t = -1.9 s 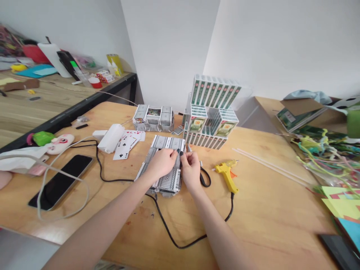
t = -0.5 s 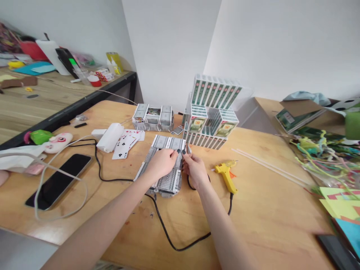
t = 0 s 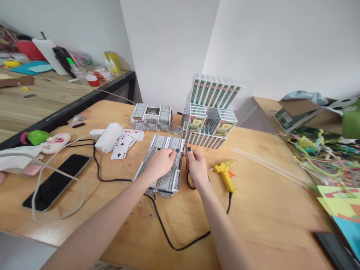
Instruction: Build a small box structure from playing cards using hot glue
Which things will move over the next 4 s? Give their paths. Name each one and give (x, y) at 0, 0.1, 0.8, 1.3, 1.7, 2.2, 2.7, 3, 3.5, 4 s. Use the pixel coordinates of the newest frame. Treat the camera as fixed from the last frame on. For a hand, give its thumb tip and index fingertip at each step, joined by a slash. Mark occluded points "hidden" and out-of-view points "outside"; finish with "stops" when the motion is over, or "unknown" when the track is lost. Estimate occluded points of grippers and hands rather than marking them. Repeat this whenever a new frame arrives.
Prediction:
left hand: (174, 151)/(172, 162) (174, 151)/(172, 162) (174, 148)/(174, 161) (173, 152)/(174, 162) (173, 151)/(174, 162) (174, 151)/(174, 162) (175, 150)/(174, 162) (165, 140)/(167, 147) (186, 143)/(185, 153) (184, 153)/(174, 163)
right hand: (187, 150)/(186, 157) (186, 150)/(187, 158) (182, 153)/(182, 161) (182, 154)/(183, 162) (176, 160)/(184, 169) (174, 164)/(182, 172) (177, 161)/(183, 172) (188, 156)/(186, 161) (189, 154)/(187, 156) (181, 160)/(181, 166)

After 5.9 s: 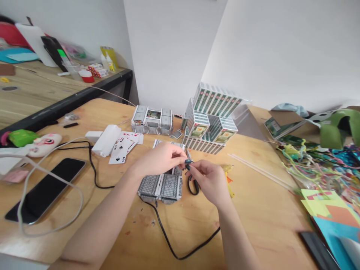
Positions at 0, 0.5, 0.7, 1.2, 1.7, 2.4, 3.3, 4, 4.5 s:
gray card box with dark opening: (163, 174) (163, 174) (163, 174) (163, 170) (160, 168) (160, 169) (159, 171) (162, 168) (163, 166)
left hand: (185, 159)/(184, 168) (176, 148)/(160, 161) (168, 142)/(170, 150) (164, 156)/(174, 142) (160, 151)/(167, 138) (151, 154)/(149, 137) (158, 154)/(160, 148) (160, 154)/(159, 151) (157, 141)/(161, 141)
right hand: (188, 168)/(188, 173) (194, 161)/(193, 149) (194, 161)/(194, 150) (181, 171)/(179, 167) (182, 170)/(184, 161) (191, 165)/(193, 153) (176, 173)/(181, 154) (179, 168)/(186, 150) (173, 172)/(186, 148)

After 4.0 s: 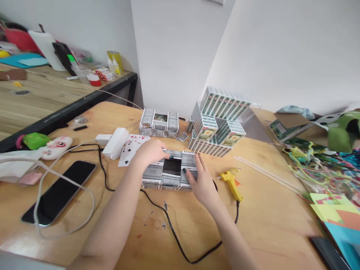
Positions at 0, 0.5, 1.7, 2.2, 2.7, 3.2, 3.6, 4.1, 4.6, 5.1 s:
gray card box with dark opening: (171, 170) (171, 167) (173, 161) (173, 165) (172, 167) (178, 159) (178, 155) stops
yellow hot glue gun: (231, 182) (231, 182) (231, 182) (231, 182) (230, 178) (235, 180) (241, 182) (195, 197) (185, 194) (186, 195)
left hand: (170, 157)/(167, 154) (167, 144)/(170, 144) (169, 142)/(164, 155) (165, 193)/(169, 197) (153, 180)/(161, 145) (165, 176)/(166, 141) (162, 172)/(154, 147) (158, 173)/(154, 149) (156, 175)/(166, 161) (154, 173)/(164, 170)
right hand: (189, 170)/(195, 153) (183, 175)/(196, 151) (192, 180)/(191, 148) (191, 158)/(187, 150) (225, 189)/(231, 178) (232, 185)/(239, 181) (234, 187)/(230, 183) (183, 198)/(185, 206) (176, 198)/(183, 207) (177, 199)/(185, 210)

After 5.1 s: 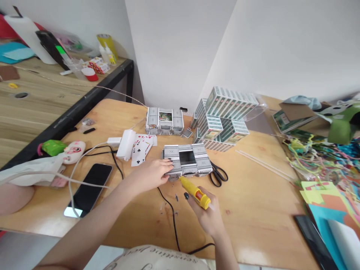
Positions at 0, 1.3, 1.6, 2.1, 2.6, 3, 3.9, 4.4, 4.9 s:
yellow hot glue gun: (195, 193) (189, 192) (192, 192) (214, 194) (240, 184) (240, 183) (238, 181) (229, 174) (230, 175)
left hand: (167, 175)/(174, 171) (170, 180)/(167, 144) (170, 179)/(166, 145) (174, 180)/(177, 159) (175, 174)/(180, 159) (176, 173)/(181, 168) (178, 172)/(183, 172) stops
right hand: (188, 197)/(195, 205) (182, 194)/(189, 203) (185, 195)/(191, 203) (205, 193)/(207, 197) (232, 183)/(231, 187) (232, 182)/(231, 185) (231, 182)/(232, 184) (227, 180)/(233, 174) (227, 187)/(225, 184)

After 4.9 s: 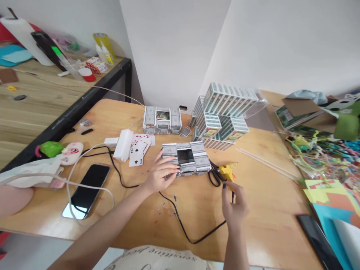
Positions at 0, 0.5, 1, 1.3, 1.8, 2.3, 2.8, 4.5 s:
gray card box with dark opening: (186, 159) (186, 159) (185, 160) (185, 159) (185, 159) (185, 159) (186, 161) (174, 166)
left hand: (176, 172)/(179, 175) (175, 176)/(180, 176) (178, 176)/(179, 177) (177, 175)/(179, 175) (177, 175)/(179, 176) (175, 176)/(180, 174) (168, 168)/(172, 168) (158, 164)/(152, 145)
right hand: (226, 187)/(224, 184) (184, 188)/(182, 194) (184, 187)/(181, 192) (184, 186)/(181, 191) (185, 187)/(182, 192) (185, 188)/(183, 194) (186, 187)/(183, 194) (193, 167)/(197, 155)

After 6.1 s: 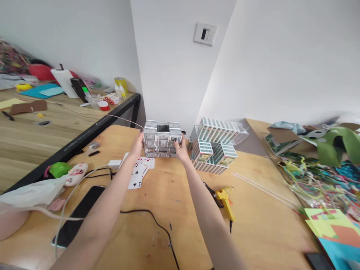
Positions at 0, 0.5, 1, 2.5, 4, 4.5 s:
spread of playing cards: (143, 167) (143, 167) (143, 167) (155, 169) (157, 172) (157, 172)
left hand: (145, 131)/(147, 129) (138, 137)/(147, 137) unknown

